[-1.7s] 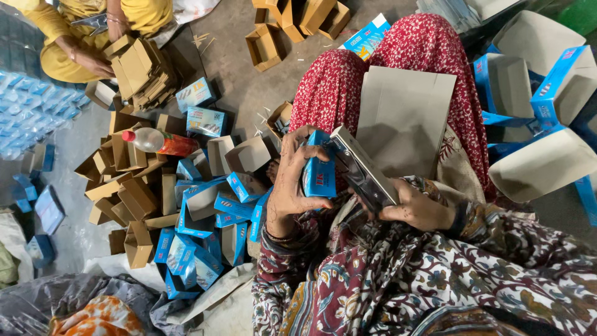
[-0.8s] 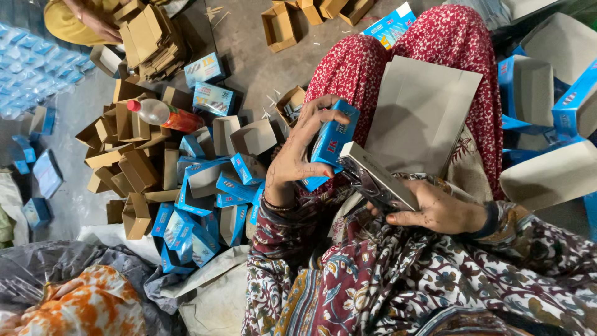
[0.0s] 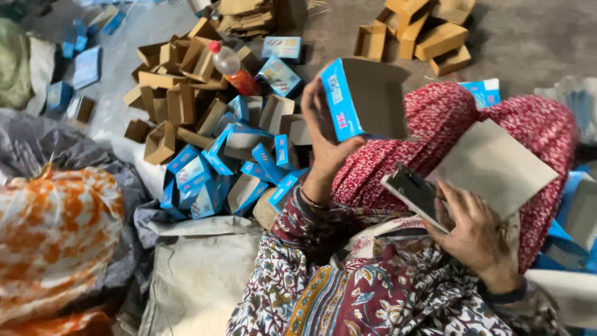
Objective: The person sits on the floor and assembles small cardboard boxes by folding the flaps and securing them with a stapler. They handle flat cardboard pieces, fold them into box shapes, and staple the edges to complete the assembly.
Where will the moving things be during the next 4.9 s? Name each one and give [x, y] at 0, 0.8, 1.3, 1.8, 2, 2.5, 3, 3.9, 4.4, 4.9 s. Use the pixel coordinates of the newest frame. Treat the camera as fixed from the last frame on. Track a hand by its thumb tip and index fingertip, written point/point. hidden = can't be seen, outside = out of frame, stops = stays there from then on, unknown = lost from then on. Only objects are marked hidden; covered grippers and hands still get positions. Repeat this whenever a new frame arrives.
metal stapler: [418, 198] hidden hidden hidden hidden [505, 243] hidden hidden hidden [408, 207]
blue cardboard box: [366, 99] [474, 160] [468, 188] [460, 202] [477, 218] [455, 199] [443, 210] [442, 226] [431, 217] [371, 150]
left hand: [366, 145]/[320, 80] [429, 210]/[416, 152] [422, 191]/[428, 138] [423, 194]/[464, 161] [437, 200]/[468, 186] [423, 173]/[447, 148] [419, 171]/[430, 179] [438, 189]/[448, 169] [417, 174]/[443, 183] [321, 118]/[360, 97]
right hand: [424, 224]/[438, 183] [502, 195]/[534, 135] [489, 187]/[516, 148] [505, 192]/[504, 181] [513, 183]/[500, 176] [512, 181]/[494, 158] [482, 190]/[468, 180] [442, 195]/[454, 181] [445, 177]/[457, 169] [421, 220]/[426, 182]

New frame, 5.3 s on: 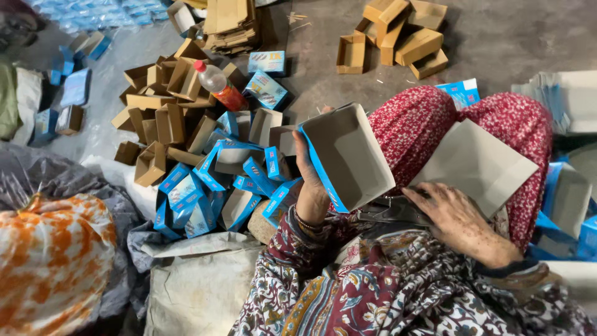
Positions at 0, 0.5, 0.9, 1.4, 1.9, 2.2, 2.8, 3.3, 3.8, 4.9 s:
metal stapler: [396, 211] [418, 198] [454, 182] [424, 209] [419, 204] [418, 197] [406, 210] [404, 215] [440, 205] [546, 210]
blue cardboard box: [347, 157] [330, 173] [339, 168] [373, 166] [384, 172] [380, 177] [377, 167] [389, 165] [463, 128] outside
thin stack of flat box blanks: [478, 168] [478, 168] [478, 168] [478, 168] [478, 168] [478, 168] [478, 168] [478, 168] [478, 168] [487, 179]
left hand: [294, 132]/[331, 110] [290, 149]/[328, 127] [311, 172]/[346, 135] [345, 204]/[370, 160] [372, 217]/[388, 164] [378, 220]/[394, 164] [361, 189]/[396, 146] [366, 192]/[400, 149] [349, 120]/[361, 82] [454, 192]/[463, 148]
right hand: [426, 221]/[405, 188] [444, 213]/[428, 171] [481, 230]/[438, 186] [446, 266]/[401, 216] [425, 252]/[399, 218] [413, 244]/[401, 228] [410, 266]/[391, 226] [399, 260]/[390, 240] [420, 248]/[406, 207] [489, 220]/[517, 201]

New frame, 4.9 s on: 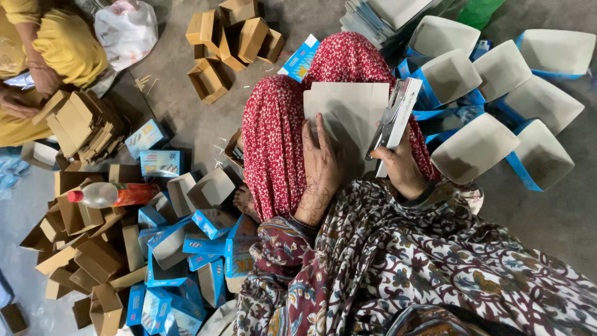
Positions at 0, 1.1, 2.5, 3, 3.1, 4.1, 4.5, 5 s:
metal stapler: [396, 121] [406, 111] [322, 195] stops
thin stack of flat box blanks: [347, 126] [297, 162] [277, 106] outside outside [292, 14] [290, 25] [290, 25]
thick stack of creased box blanks: [392, 11] [392, 11] [392, 11] [392, 11] [392, 11] [392, 11] [392, 11] outside
left hand: [339, 149]/[313, 116] [299, 194]/[312, 177] [237, 107]/[230, 90] [223, 99]/[235, 87] [227, 101]/[235, 91] [224, 77]/[231, 74] [223, 82]/[229, 79] [223, 89]/[230, 84]
right hand: [375, 152]/[381, 123] [375, 150]/[379, 124] [311, 108]/[304, 95] outside outside [312, 21]/[309, 17] outside [365, 4]/outside

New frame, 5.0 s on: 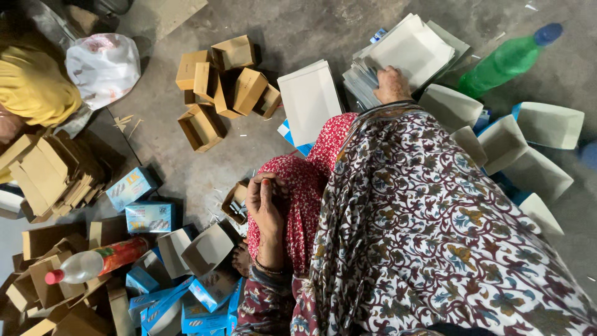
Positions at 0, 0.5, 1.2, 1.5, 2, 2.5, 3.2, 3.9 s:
thick stack of creased box blanks: [409, 54] [404, 38] [379, 131] [344, 172] [336, 191] [338, 182] [349, 187] [349, 187]
blue cardboard box: hidden hidden hidden hidden hidden [356, 194] [371, 233] [350, 266]
left hand: [266, 180]/[272, 176] [265, 180]/[271, 175] [359, 247]/[349, 220] [327, 249]/[319, 239] [341, 227]/[310, 201] [371, 232]/[349, 200] [337, 247]/[326, 205] [307, 260]/[315, 244]
right hand: [375, 89]/[379, 77] [420, 35]/[424, 23] [442, 158]/[457, 144] [380, 242]/[375, 232] [369, 212]/[375, 177] [367, 230]/[368, 183] [401, 204]/[403, 177] [334, 239]/[340, 229]

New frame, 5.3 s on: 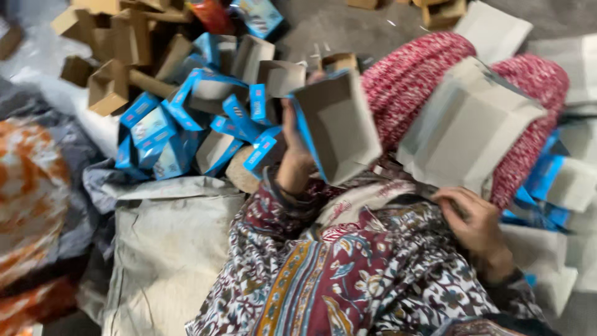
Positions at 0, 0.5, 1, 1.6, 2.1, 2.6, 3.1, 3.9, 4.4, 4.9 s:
metal stapler: [420, 191] [420, 191] [411, 187] [394, 182] [386, 175] [379, 167] [372, 177] [518, 125] [495, 162] [460, 180]
blue cardboard box: [336, 126] [332, 140] [333, 148] [326, 147] [317, 142] [298, 140] [296, 144] [255, 133] [374, 168] [387, 157]
left hand: [284, 99]/[323, 79] [287, 111]/[323, 91] [290, 114]/[324, 97] [282, 118]/[317, 100] [270, 119]/[304, 95] [249, 119]/[285, 93] [245, 117]/[281, 92] [255, 124]/[295, 98] [340, 124]/[384, 116] [360, 108]/[405, 104]
right hand: [444, 199]/[440, 193] [436, 209]/[431, 189] [435, 201]/[434, 185] [406, 189]/[398, 173] [389, 178]/[380, 152] [364, 175]/[366, 135] [372, 176]/[368, 161] [511, 95]/[509, 68] [440, 147]/[454, 122] [447, 205]/[485, 174]

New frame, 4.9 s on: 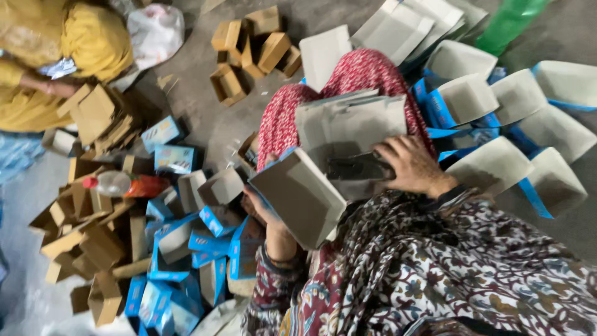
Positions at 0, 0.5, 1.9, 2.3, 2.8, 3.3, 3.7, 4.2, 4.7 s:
metal stapler: [359, 168] [377, 153] [338, 207] [336, 204] [336, 183] [342, 192] hidden hidden hidden
blue cardboard box: [297, 198] [271, 183] [283, 188] [283, 185] [227, 171] [308, 164] [331, 193] [321, 204] [318, 210]
left hand: [245, 186]/[276, 154] [254, 207]/[264, 165] [289, 225]/[288, 159] [289, 223]/[291, 156] [245, 209]/[201, 157] [313, 215]/[243, 187] [296, 206]/[287, 167] [291, 176]/[288, 171] [291, 184]/[285, 180]
right hand: [377, 186]/[376, 146] [404, 199]/[357, 169] [372, 240]/[335, 218] [359, 240]/[343, 231] [352, 212]/[334, 172] [350, 169]/[349, 122] [355, 165]/[334, 144] [344, 163]/[337, 154] [341, 166]/[338, 161]

